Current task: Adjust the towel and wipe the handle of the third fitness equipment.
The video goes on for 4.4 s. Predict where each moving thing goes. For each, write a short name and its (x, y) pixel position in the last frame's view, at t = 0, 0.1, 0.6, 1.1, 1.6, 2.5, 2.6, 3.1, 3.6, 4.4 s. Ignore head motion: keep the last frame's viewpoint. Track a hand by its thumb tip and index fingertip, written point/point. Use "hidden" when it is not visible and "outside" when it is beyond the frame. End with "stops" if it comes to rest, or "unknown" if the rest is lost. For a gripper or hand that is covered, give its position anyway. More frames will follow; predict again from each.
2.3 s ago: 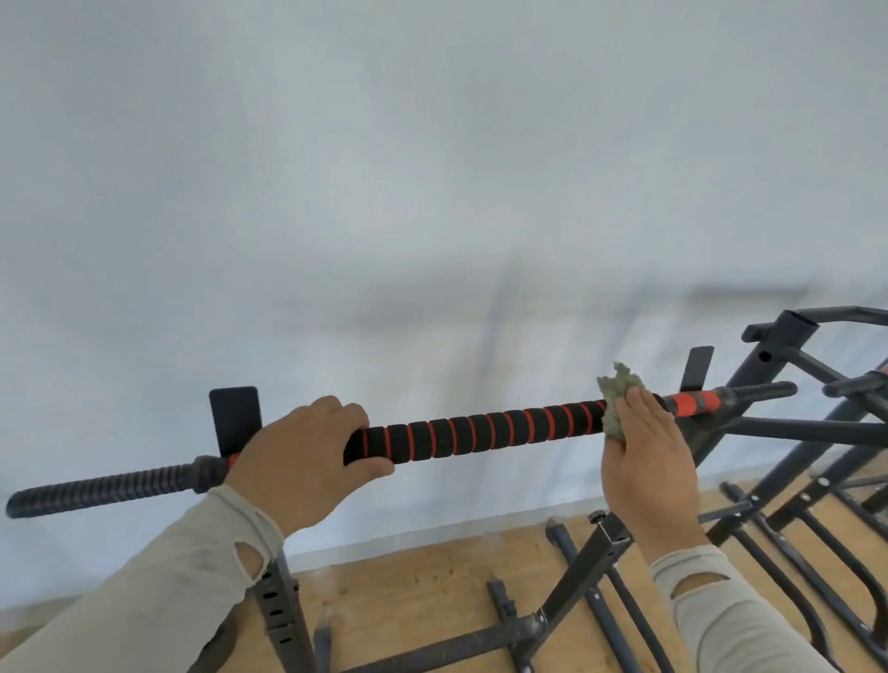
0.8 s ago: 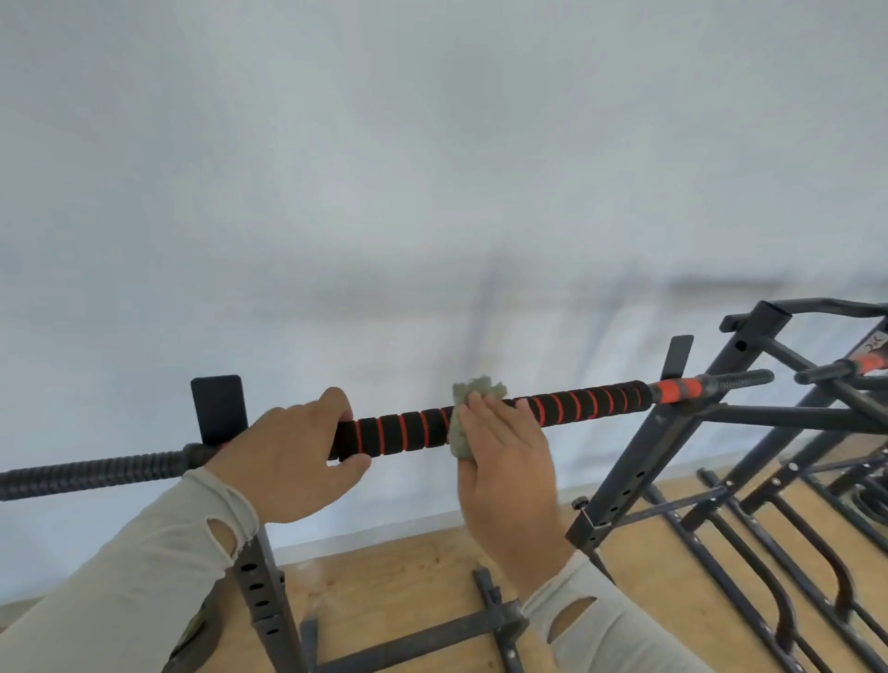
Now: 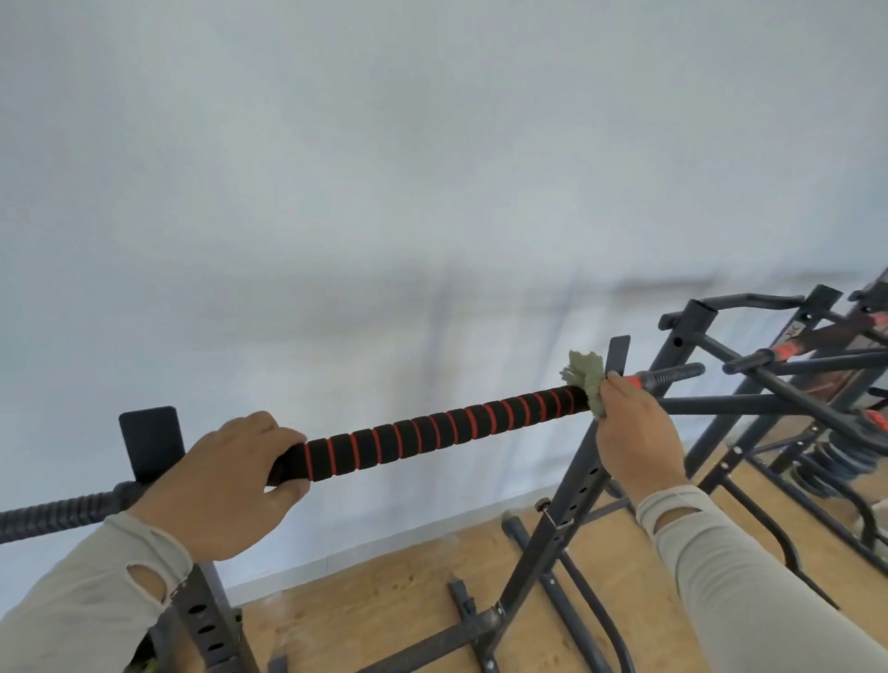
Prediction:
small green towel: (588, 377) (596, 376) (337, 435) (518, 394) (449, 411) (603, 381) (587, 385) (348, 429) (577, 385) (414, 427)
left hand: (311, 471)/(313, 453) (312, 465)/(309, 430) (301, 441)/(294, 449) (310, 477)/(293, 460) (312, 465)/(295, 457) (319, 463)/(308, 465) (320, 465)/(313, 452) (318, 494)/(302, 461) (321, 473)/(311, 464) (310, 464)/(295, 460)
right hand: (607, 412)/(601, 382) (617, 409)/(608, 382) (340, 472)/(323, 453) (555, 435)/(539, 400) (449, 445)/(448, 417) (620, 412)/(611, 401) (587, 422)/(588, 400) (334, 477)/(317, 450) (606, 419)/(586, 387) (455, 445)/(433, 423)

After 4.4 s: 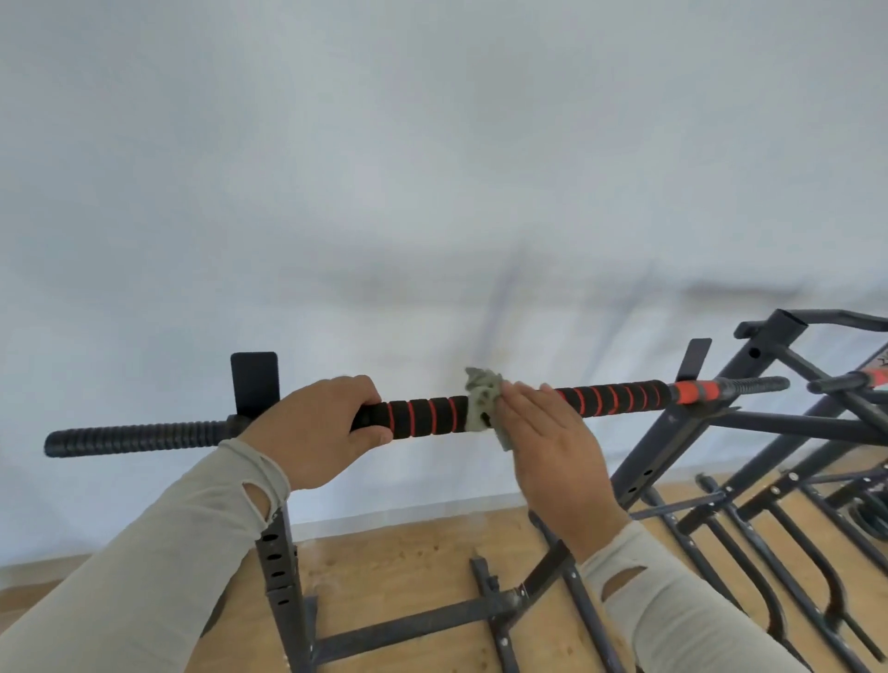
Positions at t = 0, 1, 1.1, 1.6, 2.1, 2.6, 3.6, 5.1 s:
small green towel: (484, 402) (444, 401) (432, 407) (407, 426) (287, 413) (145, 442) (159, 433) (145, 432)
left hand: (390, 422)/(375, 417) (385, 463)/(376, 406) (364, 479)/(355, 427) (72, 463)/(111, 436) (43, 473)/(39, 428) (67, 431)/(79, 425) (63, 444)/(69, 430) (48, 455)/(59, 434)
right hand: (523, 425)/(503, 401) (457, 411)/(432, 372) (446, 414)/(417, 380) (438, 399)/(412, 384) (324, 360)/(300, 365) (154, 459)/(157, 452) (207, 467)/(192, 449) (164, 452)/(167, 444)

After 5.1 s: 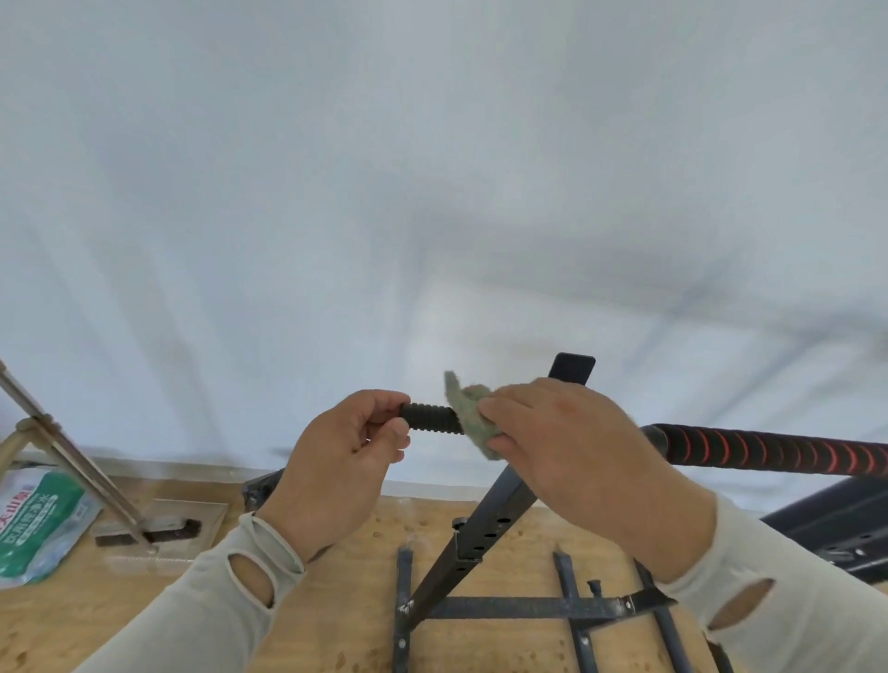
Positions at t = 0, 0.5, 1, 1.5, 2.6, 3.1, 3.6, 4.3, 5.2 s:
small green towel: (473, 413) (440, 414) (486, 414) (454, 407) (410, 415) (524, 413) (410, 414) (403, 410) (496, 418)
left hand: (398, 419)/(410, 403) (394, 404)/(403, 429) (386, 399)/(391, 406) (387, 397)/(394, 408) (390, 398)/(398, 436) (391, 388)/(389, 442) (393, 419)/(404, 410) (390, 415)/(403, 413) (404, 435)/(414, 404)
right hand: (494, 437)/(492, 429) (456, 437)/(468, 433) (534, 460)/(529, 442) (475, 422)/(484, 424) (405, 405)/(422, 407) (530, 428)/(564, 432) (412, 416)/(444, 419) (404, 416)/(431, 420) (506, 442)/(533, 434)

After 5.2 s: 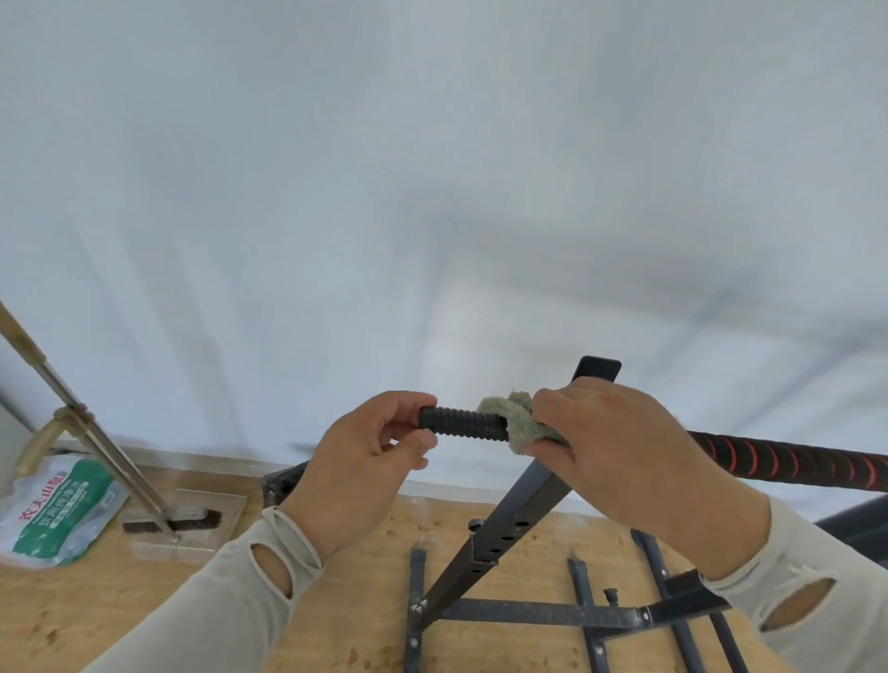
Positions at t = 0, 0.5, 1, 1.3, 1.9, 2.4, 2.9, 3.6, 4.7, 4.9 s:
small green towel: (519, 420) (471, 402) (447, 407) (469, 407) (568, 519) outside outside outside (538, 378) (505, 365)
left hand: (426, 435)/(437, 404) (419, 416)/(435, 407) (424, 406)/(437, 421) (418, 404)/(430, 423) (485, 438)/(474, 408) (743, 638)/(724, 607) outside outside/(703, 644) (451, 320)/(457, 313) (426, 308)/(437, 291)
right hand: (528, 445)/(557, 438) (506, 432)/(512, 417) (452, 424)/(464, 415) (522, 439)/(500, 443) (586, 521)/(587, 535) (815, 663)/(711, 612) outside (820, 655)/(809, 606) (656, 346)/(652, 311) (610, 330)/(598, 295)

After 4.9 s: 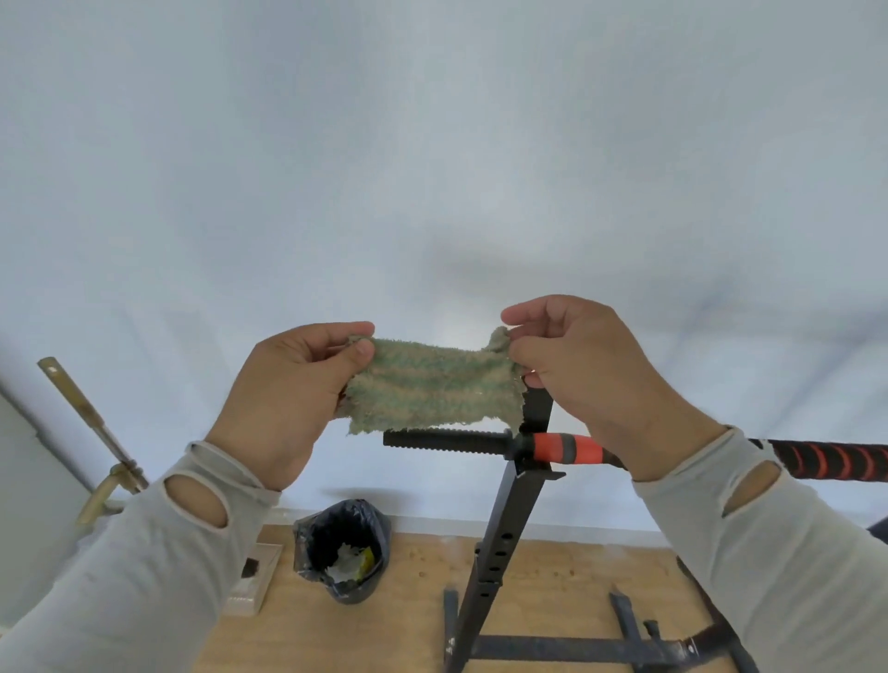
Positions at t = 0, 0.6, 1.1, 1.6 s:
small green towel: (433, 384) (446, 460) (443, 445) (443, 449)
left hand: (365, 346)/(374, 332) (400, 439)/(400, 410) (402, 433)/(406, 403) (406, 442)/(409, 414)
right hand: (519, 348)/(503, 321) (521, 423)/(504, 426) (511, 431)/(506, 436) (486, 440)/(494, 444)

